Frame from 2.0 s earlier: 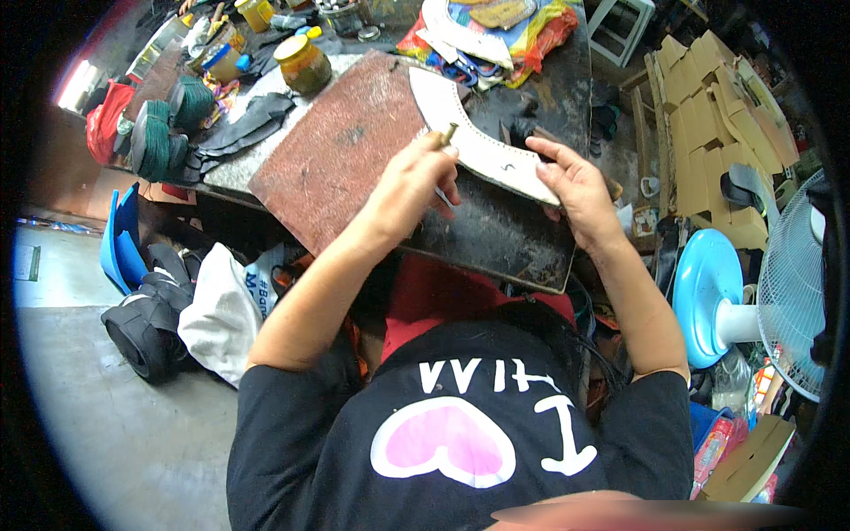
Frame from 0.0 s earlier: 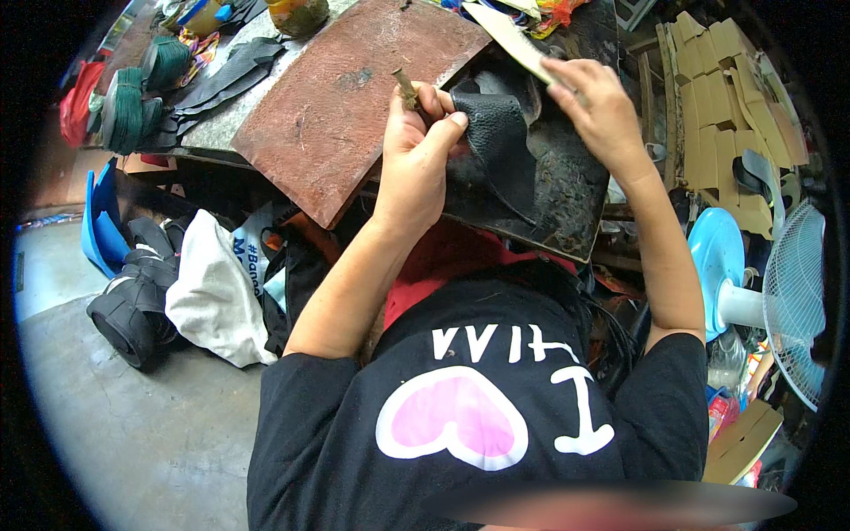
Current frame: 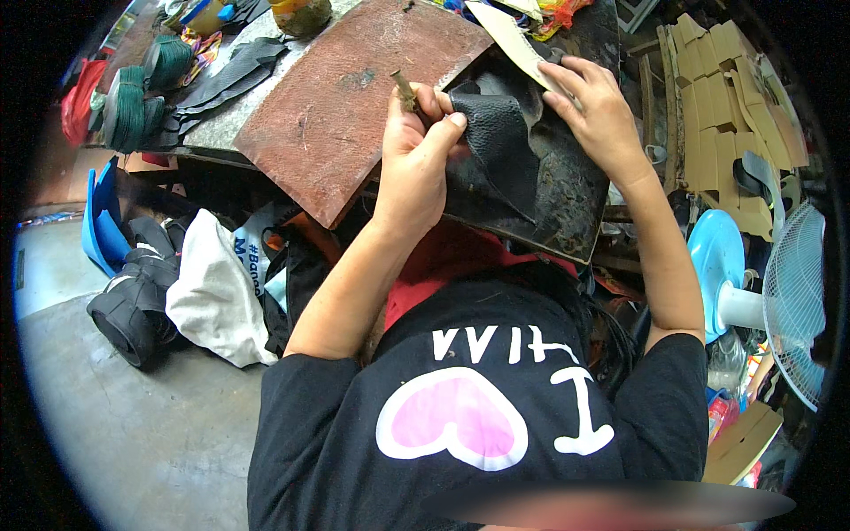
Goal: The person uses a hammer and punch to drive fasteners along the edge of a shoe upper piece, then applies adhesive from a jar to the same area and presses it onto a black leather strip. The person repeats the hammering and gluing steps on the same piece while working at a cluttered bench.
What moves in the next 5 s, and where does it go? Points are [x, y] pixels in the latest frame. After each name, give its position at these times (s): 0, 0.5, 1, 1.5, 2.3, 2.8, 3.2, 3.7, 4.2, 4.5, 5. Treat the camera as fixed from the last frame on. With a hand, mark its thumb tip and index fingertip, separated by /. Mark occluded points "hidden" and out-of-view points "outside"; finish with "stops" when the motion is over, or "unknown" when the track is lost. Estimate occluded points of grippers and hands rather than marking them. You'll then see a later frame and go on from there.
slim brown marking tool: [405, 90] [341, 90] [241, 113] [227, 106] [301, 17] [265, 26] [242, 34] [220, 43] [351, 47] [370, 49] [379, 49]
curved black leather strip: [502, 146] [472, 156] [386, 109] [376, 116] [373, 114] [204, 65] [247, 66] [228, 75] stops
left hand: [461, 113]/[431, 106] [399, 85]/[367, 86] [311, 98]/[259, 99] [289, 92]/[247, 98] [353, 52]/[315, 33] [146, 66]/[126, 79] [248, 78]/[222, 70] [257, 51]/[228, 49] [383, 67]/[349, 60] [395, 71]/[362, 56] [403, 72]/[369, 56]
right hand: [558, 78]/[556, 51] [483, 166]/[471, 153] [457, 100]/[456, 94] [475, 108]/[460, 74] [506, 150]/[485, 123] [508, 149]/[489, 123] [503, 155]/[485, 130] [492, 161]/[479, 134] [513, 141]/[499, 112] [544, 92]/[545, 52] [537, 97]/[542, 56]

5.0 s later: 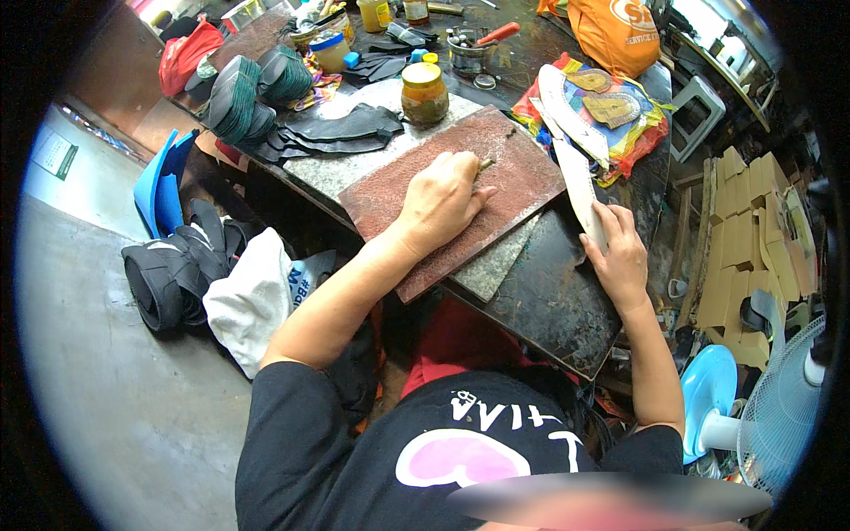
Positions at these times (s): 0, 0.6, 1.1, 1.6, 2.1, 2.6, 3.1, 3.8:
curved white pattern template: [575, 179] [531, 130] [493, 183] stops
slim brown marking tool: [481, 166] [461, 155] [493, 159] [469, 141] [535, 251] [550, 247] [564, 239] [544, 219]
curved black leather strip: hidden hidden hidden [596, 110] [582, 286] [560, 276] [567, 282] [560, 282]
wooden-handled hammer: [644, 287] [644, 287] [644, 287] [644, 287] [644, 287] [619, 226] stops
left hand: [493, 192]/[472, 170] [476, 165]/[455, 149] [486, 176]/[472, 158] [480, 165]/[464, 145] [560, 314]/[560, 275] [551, 296]/[554, 271] [566, 294]/[569, 263] [551, 277]/[545, 242]
right hand: [587, 236]/[600, 202] [546, 174]/[550, 134] [495, 105]/[511, 100] [618, 96]/[607, 69] [651, 280]/[652, 270] [637, 238]/[641, 225] [612, 278]/[628, 269] [574, 345]/[575, 303]

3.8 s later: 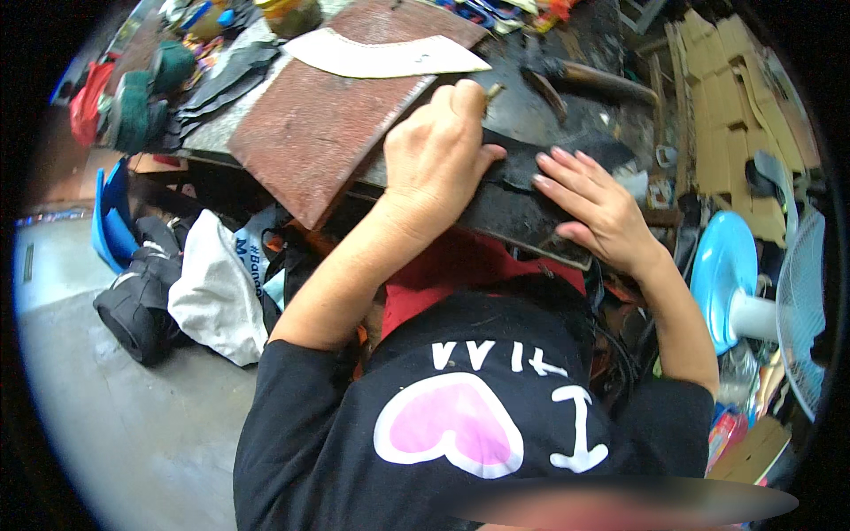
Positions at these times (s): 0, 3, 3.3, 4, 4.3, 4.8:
curved white pattern template: [382, 60] [382, 60] [382, 60] [379, 60] [382, 57] [538, 109]
slim brown marking tool: [489, 97] [364, 94] [364, 94] [364, 94] [364, 94] [307, 64]

